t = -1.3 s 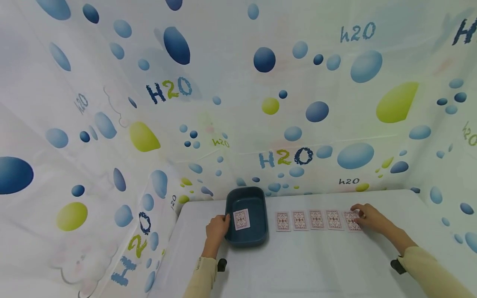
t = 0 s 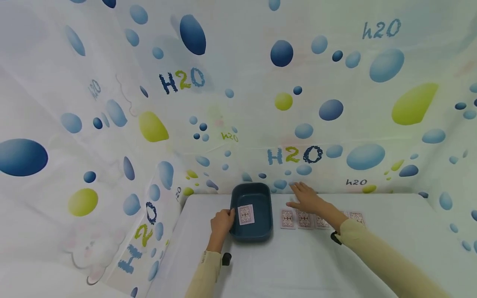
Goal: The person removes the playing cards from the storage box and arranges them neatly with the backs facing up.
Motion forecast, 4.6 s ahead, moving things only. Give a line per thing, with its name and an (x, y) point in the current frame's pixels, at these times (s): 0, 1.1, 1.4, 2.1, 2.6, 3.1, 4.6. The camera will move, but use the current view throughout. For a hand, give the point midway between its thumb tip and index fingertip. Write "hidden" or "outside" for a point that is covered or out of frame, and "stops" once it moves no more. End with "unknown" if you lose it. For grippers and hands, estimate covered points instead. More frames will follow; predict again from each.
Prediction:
red-backed playing card: (246, 214) (246, 214) (246, 213) (245, 212) (246, 213) (259, 214) (335, 220)
right hand: (283, 194) (239, 211) (240, 211) (239, 208) (241, 208) (255, 208) (330, 214)

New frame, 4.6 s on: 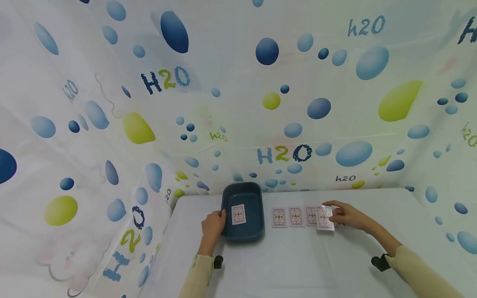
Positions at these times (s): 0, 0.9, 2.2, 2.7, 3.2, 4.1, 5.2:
red-backed playing card: (325, 218) (364, 218) stops
right hand: (321, 212) (358, 212) (361, 215) (358, 210) (316, 200) (237, 205) (230, 211)

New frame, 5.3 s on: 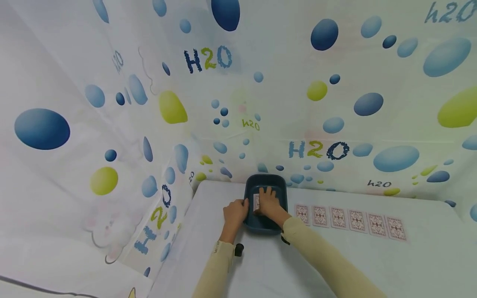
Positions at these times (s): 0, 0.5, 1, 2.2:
red-backed playing card: (260, 204) (262, 204) (278, 202) (318, 208)
right hand: (252, 202) (256, 197) (272, 195) (313, 200)

